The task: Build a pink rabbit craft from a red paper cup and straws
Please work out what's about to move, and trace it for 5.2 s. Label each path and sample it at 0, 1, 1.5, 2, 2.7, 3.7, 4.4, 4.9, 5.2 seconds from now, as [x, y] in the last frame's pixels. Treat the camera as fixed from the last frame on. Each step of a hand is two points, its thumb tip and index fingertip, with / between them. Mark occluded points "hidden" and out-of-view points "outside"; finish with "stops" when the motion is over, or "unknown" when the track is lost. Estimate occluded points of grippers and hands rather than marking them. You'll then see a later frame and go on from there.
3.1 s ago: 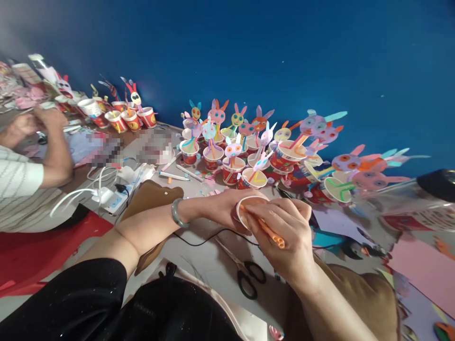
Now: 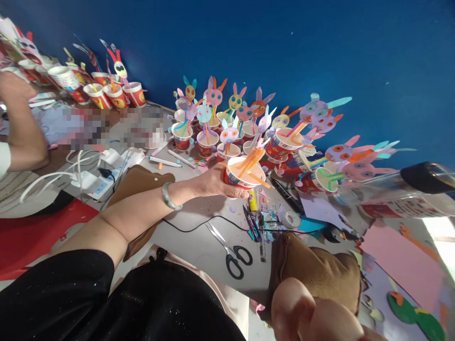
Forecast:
red paper cup: [242, 177] [241, 176] [243, 178] [242, 176] [253, 180] [240, 185] [238, 185] [238, 187] [234, 190]
bundle of orange straws: [250, 163] [247, 157] [249, 156] [248, 156] [256, 157] [226, 173] stops
left hand: [252, 198]/[252, 185] [247, 192]/[250, 181] [248, 193]/[255, 179] [251, 196]/[256, 180] [245, 187]/[249, 156] [246, 182]/[241, 182] [245, 177]/[240, 179] [247, 175]/[243, 179] [247, 179]/[242, 184]

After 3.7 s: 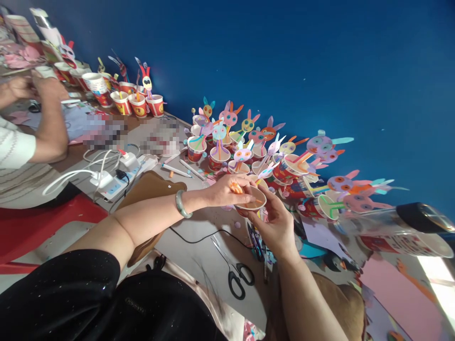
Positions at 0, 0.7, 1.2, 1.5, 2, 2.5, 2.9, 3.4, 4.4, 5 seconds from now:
red paper cup: [250, 203] [248, 203] [247, 204] [244, 206] [248, 206] [266, 199] [261, 198] [259, 200] [248, 208] [244, 217]
bundle of orange straws: [237, 189] [240, 186] [237, 185] [237, 187] [247, 185] [275, 175] [267, 171] [270, 175] [244, 187] [244, 191]
left hand: [257, 201]/[251, 200] [255, 195]/[250, 197] [257, 194]/[253, 197] [257, 198]/[251, 202] [255, 175]/[259, 181] [260, 204]/[269, 177] [261, 205]/[266, 182] [258, 205]/[264, 179] [258, 198]/[246, 199] [259, 205]/[254, 204]
right hand: [243, 209]/[255, 183] [242, 210]/[251, 185] [247, 207]/[256, 184] [245, 207]/[250, 191] [256, 201]/[260, 190] [281, 198]/[281, 189] [283, 197]/[276, 191] [285, 196]/[277, 199] [269, 194]/[263, 201] [264, 202]/[260, 210]

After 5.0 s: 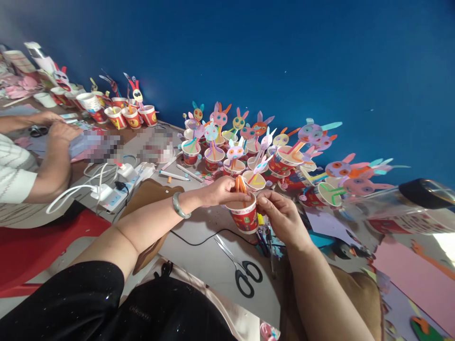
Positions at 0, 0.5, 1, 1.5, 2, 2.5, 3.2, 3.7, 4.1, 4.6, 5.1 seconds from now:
red paper cup: [243, 213] [257, 207] [251, 206] [250, 202] [252, 200] [252, 204] [249, 205] [249, 206] [250, 206] [252, 207] [254, 205]
bundle of orange straws: [240, 188] [253, 179] [247, 180] [248, 183] [249, 187] [253, 194] stops
right hand: [259, 196]/[258, 205] [276, 188]/[274, 198] [268, 188]/[268, 198] [263, 190]/[265, 193] [263, 189]/[265, 198] [261, 192]/[266, 199] [261, 191]/[259, 196] [258, 196]/[256, 192] [261, 196]/[256, 193] [261, 193]/[257, 191] [261, 189]/[260, 189]

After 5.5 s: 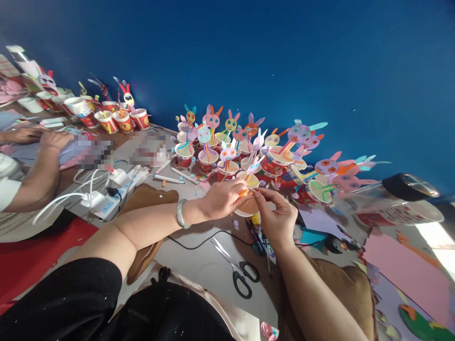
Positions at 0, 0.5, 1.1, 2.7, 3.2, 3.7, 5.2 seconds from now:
red paper cup: [247, 207] [248, 208] [256, 199] [245, 180] [249, 180] [241, 171] [245, 174]
bundle of orange straws: [244, 193] [247, 193] [270, 188] [247, 152] [253, 151] [247, 152] [247, 157]
left hand: [251, 196]/[245, 196] [256, 204]/[251, 192] [258, 221]/[263, 187] [251, 187]/[255, 174] [254, 191]/[253, 176] stops
right hand: [255, 191]/[253, 190] [259, 194]/[258, 198] [273, 190]/[272, 195] [238, 198]/[236, 205] [236, 199]/[236, 208] [233, 201]/[233, 212] [231, 206]/[235, 217]

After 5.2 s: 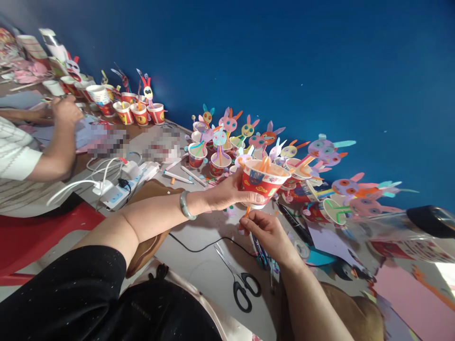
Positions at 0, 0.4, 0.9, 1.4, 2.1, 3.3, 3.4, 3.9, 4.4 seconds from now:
red paper cup: [262, 184] [263, 185] [265, 187] [265, 185] [265, 189] [267, 204] [267, 205] [267, 222] [260, 228]
bundle of orange straws: [264, 167] [264, 165] [269, 167] [268, 167] [270, 167] [275, 190] [273, 189] [274, 212] [268, 217]
left hand: [270, 202]/[268, 185] [270, 204]/[268, 185] [269, 205]/[268, 183] [271, 206]/[271, 187] [270, 209]/[271, 189] [266, 226]/[273, 211] [265, 227]/[276, 208] [260, 246]/[278, 218] [268, 196]/[268, 217]
right hand: [242, 215]/[243, 226] [242, 215]/[243, 226] [240, 216]/[241, 226] [241, 217]/[241, 228] [241, 217]/[239, 225] [294, 201]/[287, 204] [304, 203]/[291, 197] [279, 206]/[276, 205] [272, 209]/[272, 213]

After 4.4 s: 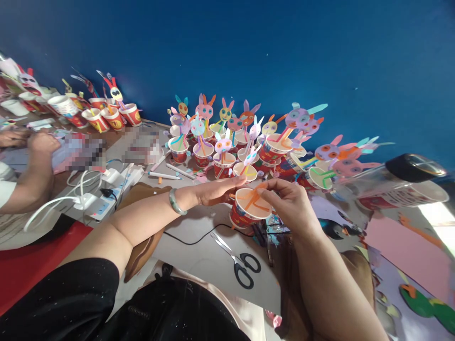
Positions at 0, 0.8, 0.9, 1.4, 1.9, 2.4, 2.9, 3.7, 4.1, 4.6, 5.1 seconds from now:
red paper cup: [249, 208] [246, 217] [245, 217] [247, 213] [242, 214] [239, 209] [236, 190] [238, 193] [238, 194] [238, 196] [240, 215]
bundle of orange straws: [255, 196] [252, 200] [252, 200] [253, 196] [248, 195] [244, 189] [233, 171] [235, 172] [235, 172] [236, 173] [246, 193]
right hand: [257, 188]/[259, 192] [250, 190]/[255, 193] [249, 190]/[255, 193] [252, 188]/[258, 190] [248, 189]/[250, 190] [253, 186]/[252, 180] [247, 195]/[254, 187] [258, 188]/[258, 189] [261, 184]/[263, 189] [254, 187]/[257, 188] [249, 188]/[251, 186]

